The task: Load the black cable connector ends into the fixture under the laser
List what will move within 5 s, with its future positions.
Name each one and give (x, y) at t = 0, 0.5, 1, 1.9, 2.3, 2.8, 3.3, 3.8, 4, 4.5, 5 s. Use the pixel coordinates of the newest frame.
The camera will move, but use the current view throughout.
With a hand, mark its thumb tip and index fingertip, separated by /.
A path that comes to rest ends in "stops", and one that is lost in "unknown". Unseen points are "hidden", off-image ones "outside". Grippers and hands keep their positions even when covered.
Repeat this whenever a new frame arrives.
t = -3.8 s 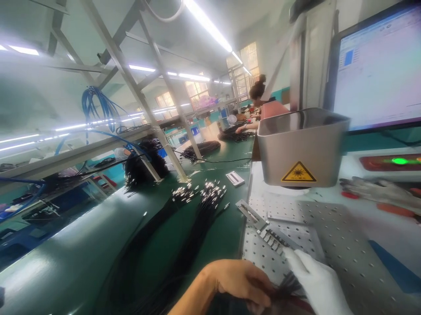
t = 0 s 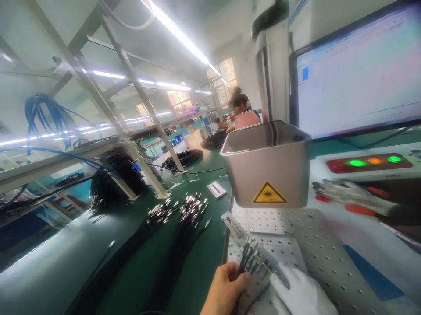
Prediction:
bunch of black cables with metal connector ends: (247, 261) (252, 262) (255, 264) (252, 259) (255, 261) (259, 265) (258, 263) (259, 262) (260, 259) (259, 260) (251, 259)
left hand: (253, 271)/(242, 281) (252, 278)/(245, 287) (252, 281)/(249, 288) (255, 274)/(245, 276) (250, 279)/(250, 281) (248, 282)/(250, 279) (252, 277)/(248, 287) (254, 276)/(250, 284) (255, 273)/(252, 282) (256, 275)/(253, 282) (243, 272)/(240, 278)

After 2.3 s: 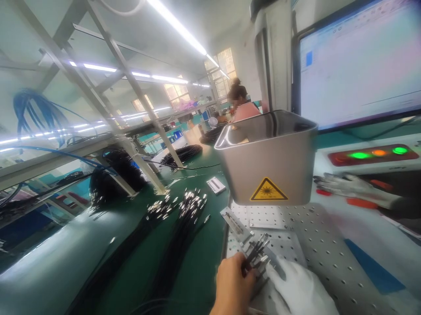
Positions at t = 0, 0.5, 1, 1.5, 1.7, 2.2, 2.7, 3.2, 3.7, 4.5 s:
left hand: (249, 274)/(249, 276) (247, 276)/(249, 273) (251, 272)/(247, 281) (253, 270)/(249, 279) (254, 268)/(251, 276) (255, 269)/(252, 276) (242, 266)/(239, 273) (243, 269)/(238, 280) (248, 265)/(244, 275) (250, 265)/(248, 275)
right hand: (282, 283)/(269, 265) (283, 282)/(268, 262) (283, 287)/(264, 260) (282, 286)/(265, 260) (282, 289)/(265, 260) (280, 288)/(264, 262) (280, 291)/(261, 259) (284, 287)/(261, 256) (279, 286)/(260, 255) (274, 285)/(258, 256)

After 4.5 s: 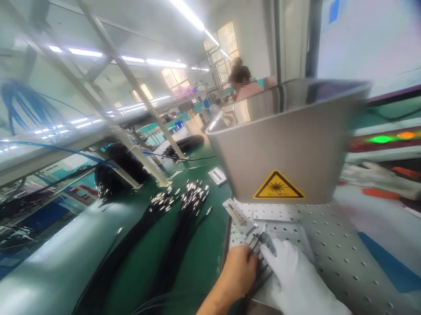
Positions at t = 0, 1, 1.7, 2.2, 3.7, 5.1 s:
bunch of black cables with metal connector ends: (257, 248) (251, 241) (247, 242) (248, 244) (248, 250) (259, 246)
left hand: (252, 257)/(250, 268) (249, 252)/(246, 262) (241, 252)/(235, 261) (240, 253)/(235, 263) (239, 263)/(246, 256) (268, 270)/(274, 257)
right hand: (276, 276)/(261, 248) (268, 255)/(261, 243) (271, 266)/(260, 246) (267, 259)/(255, 241) (269, 260)/(255, 240) (274, 235)/(255, 222)

